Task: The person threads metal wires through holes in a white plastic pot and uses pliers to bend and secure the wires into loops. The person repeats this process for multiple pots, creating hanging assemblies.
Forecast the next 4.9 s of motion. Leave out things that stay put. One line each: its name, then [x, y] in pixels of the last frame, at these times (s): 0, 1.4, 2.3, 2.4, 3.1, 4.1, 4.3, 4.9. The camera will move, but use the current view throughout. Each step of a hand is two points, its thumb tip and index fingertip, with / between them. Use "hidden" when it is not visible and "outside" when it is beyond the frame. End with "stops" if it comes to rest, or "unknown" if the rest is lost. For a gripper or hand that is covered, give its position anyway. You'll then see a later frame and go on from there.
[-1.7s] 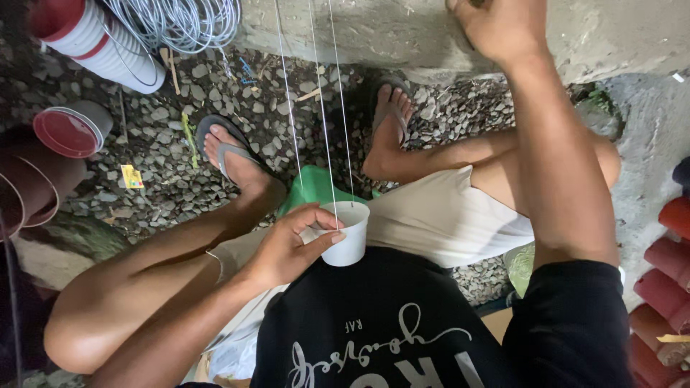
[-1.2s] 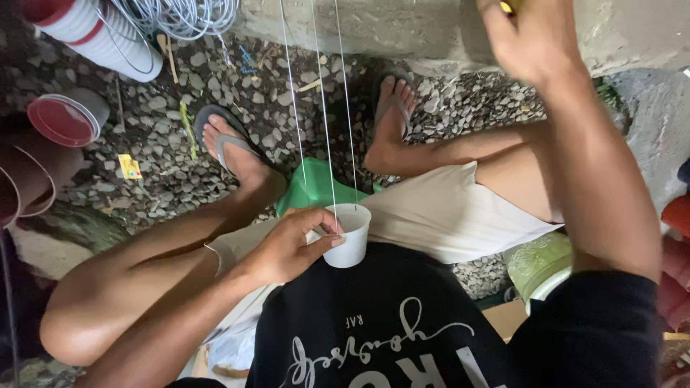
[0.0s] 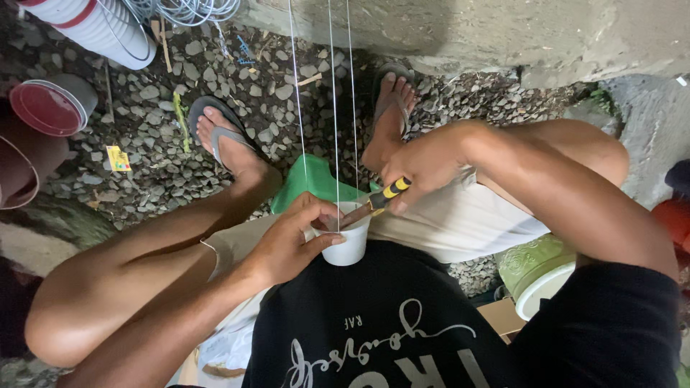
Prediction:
yellow and black pliers: [377, 200] [378, 208] [381, 210] [382, 211] [389, 209] [389, 218] stops
three-strand wire hanger: [333, 97] [329, 102] [340, 102] [342, 102] [344, 100] [347, 102] [342, 101] [340, 100]
left hand: [341, 242]/[341, 218] [341, 235]/[342, 225] [343, 229]/[341, 226] stops
right hand: [399, 216]/[402, 205] [406, 223]/[413, 210] [398, 229]/[424, 210] [397, 229]/[421, 212] [412, 221]/[402, 209] [439, 218]/[401, 211] [436, 212]/[389, 208] [435, 216]/[394, 207]

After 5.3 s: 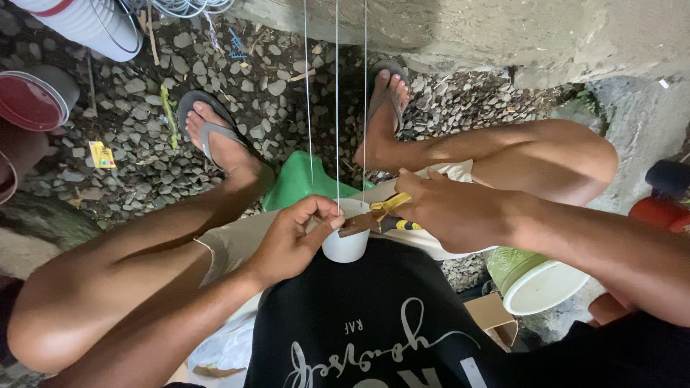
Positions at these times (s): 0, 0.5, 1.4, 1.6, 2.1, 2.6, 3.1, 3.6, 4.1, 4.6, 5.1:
right hand: [439, 220]/[391, 211] [427, 222]/[405, 218] [431, 222]/[392, 218] [437, 221]/[415, 229] [430, 226]/[407, 233] [428, 225]/[383, 224] [428, 227]/[386, 222] [426, 224]/[395, 222] [424, 225]/[388, 221] [434, 224]/[387, 222] [429, 220]/[389, 213]

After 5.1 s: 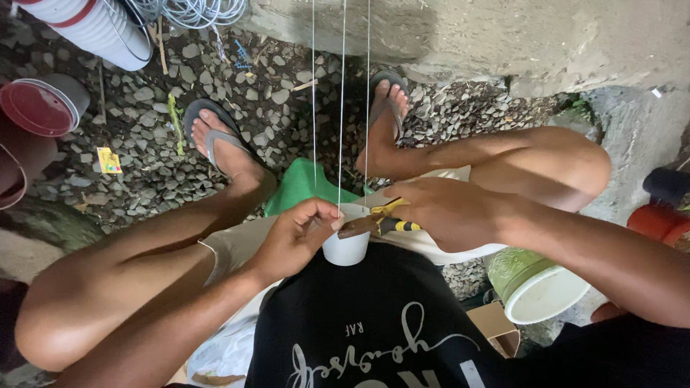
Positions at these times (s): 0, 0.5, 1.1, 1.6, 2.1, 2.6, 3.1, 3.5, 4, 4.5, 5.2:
white plastic pot: [346, 237] [346, 237] [346, 237] [344, 233] [349, 225] [348, 225] [363, 185] [341, 162] [341, 152] [318, 164] [327, 178]
yellow and black pliers: [381, 220] [381, 222] [381, 222] [404, 147] [399, 150] [412, 161] [451, 160] [466, 132] outside [449, 22] [430, 70]
three-strand wire hanger: [342, 100] [341, 100] [340, 99] [342, 66] outside outside outside outside hidden hidden hidden
left hand: [338, 225]/[341, 219] [341, 226]/[341, 221] [340, 224]/[339, 221] [340, 215]/[340, 202] [340, 193]/[344, 176] [338, 197]/[350, 174] [363, 230]/[332, 106] [358, 226]/[306, 48] [355, 220]/[318, 61] [354, 227]/[277, 74] [359, 235]/[280, 93]
right hand: [429, 223]/[390, 217] [430, 224]/[388, 222] [429, 223]/[390, 223] [386, 177]/[385, 151] [362, 176]/[367, 159] [379, 187]/[380, 176] [401, 169]/[415, 154] [401, 150]/[419, 125] [349, 47]/[363, 5] [485, 74]/[447, 33] [534, 84]/[430, 48]

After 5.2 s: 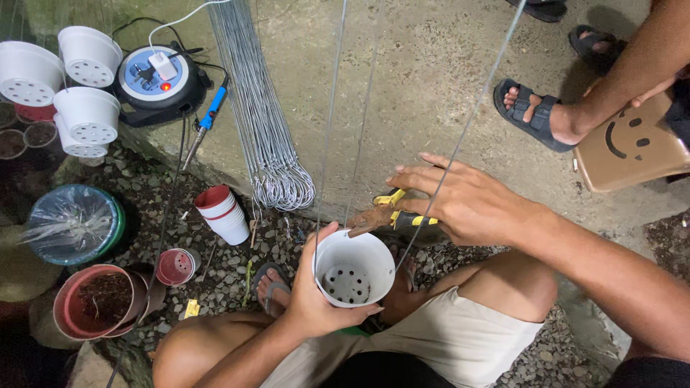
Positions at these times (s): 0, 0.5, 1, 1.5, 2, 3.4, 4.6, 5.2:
white plastic pot: [354, 268] [353, 268] [353, 268] [354, 269] [355, 270] [358, 274] [351, 244] [335, 230]
yellow and black pliers: [392, 212] [388, 214] [388, 215] [391, 217] [393, 219] [399, 226] [381, 194] [399, 220]
three-strand wire hanger: [364, 108] [363, 110] [364, 111] [370, 110] [369, 109] [387, 114] [359, 88] [333, 81]
left hand: [375, 310]/[332, 227] [375, 309]/[333, 226] [372, 307]/[332, 227] [374, 308]/[335, 227] [373, 308]/[337, 229] [372, 315]/[346, 233] [360, 287]/[329, 209] [361, 267]/[316, 198]
right hand: [438, 214]/[389, 204] [426, 215]/[395, 205] [421, 216]/[402, 207] [415, 226]/[409, 210] [413, 232]/[417, 215] [421, 239]/[423, 223] [383, 212]/[363, 215] [374, 232]/[368, 210]

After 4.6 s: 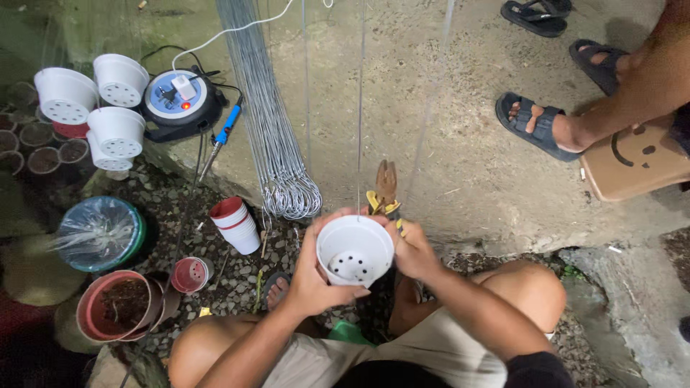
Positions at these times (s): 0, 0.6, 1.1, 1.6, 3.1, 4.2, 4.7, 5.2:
white plastic pot: [355, 251] [339, 236] [331, 255] [348, 276] [356, 276] [354, 269] [340, 242] [342, 223]
yellow and black pliers: [385, 203] [400, 226] [414, 216] [400, 211] [395, 218] [395, 218] [376, 197] [398, 213]
three-strand wire hanger: [361, 102] [336, 96] [288, 110] [354, 120] [395, 124] [393, 120] [330, 101] [364, 97]
left hand: [363, 292]/[333, 216] [364, 273]/[321, 205] [356, 287]/[340, 244] [363, 318]/[349, 247] [366, 320]/[356, 245] [364, 314]/[356, 244] [350, 277]/[333, 213] [343, 257]/[303, 200]
right hand: [387, 220]/[368, 224] [376, 237]/[371, 217] [397, 233]/[395, 227] [438, 212]/[402, 199] [428, 224]/[428, 207] [417, 218]/[425, 208] [378, 216]/[359, 218] [377, 224]/[368, 209]

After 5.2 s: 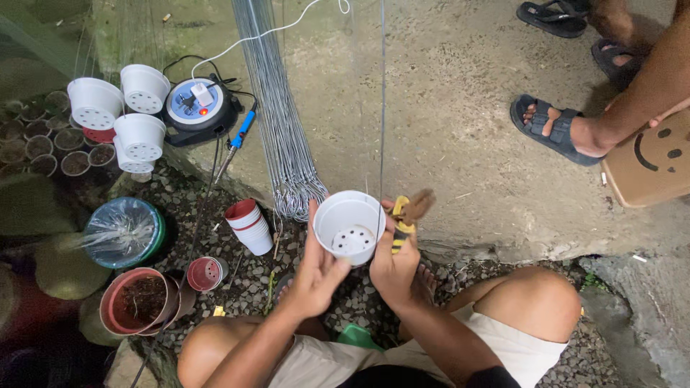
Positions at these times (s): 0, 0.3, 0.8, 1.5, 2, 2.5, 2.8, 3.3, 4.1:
white plastic pot: [349, 227] [335, 240] [333, 247] [344, 277] [359, 281] [361, 286] [364, 275] stops
yellow and black pliers: [405, 219] [393, 257] [388, 290] [428, 215] [372, 183] [379, 188] [406, 217] [391, 223] [390, 221]
three-strand wire hanger: [372, 102] [358, 112] [336, 100] [329, 125] [375, 125] [378, 125] [378, 122] [403, 128] [388, 125]
left hand: [350, 262]/[311, 204] [363, 281]/[311, 210] [353, 289]/[312, 212] [345, 310]/[348, 262] [359, 316]/[351, 250] [366, 323]/[354, 254] [376, 310]/[354, 247] stops
right hand: [384, 229]/[376, 214] [369, 261]/[379, 237] [357, 284]/[380, 252] [398, 232]/[393, 220] [359, 220]/[358, 225] [371, 224]/[375, 225] [422, 233]/[413, 219] [421, 231]/[405, 213] [420, 226]/[413, 209]

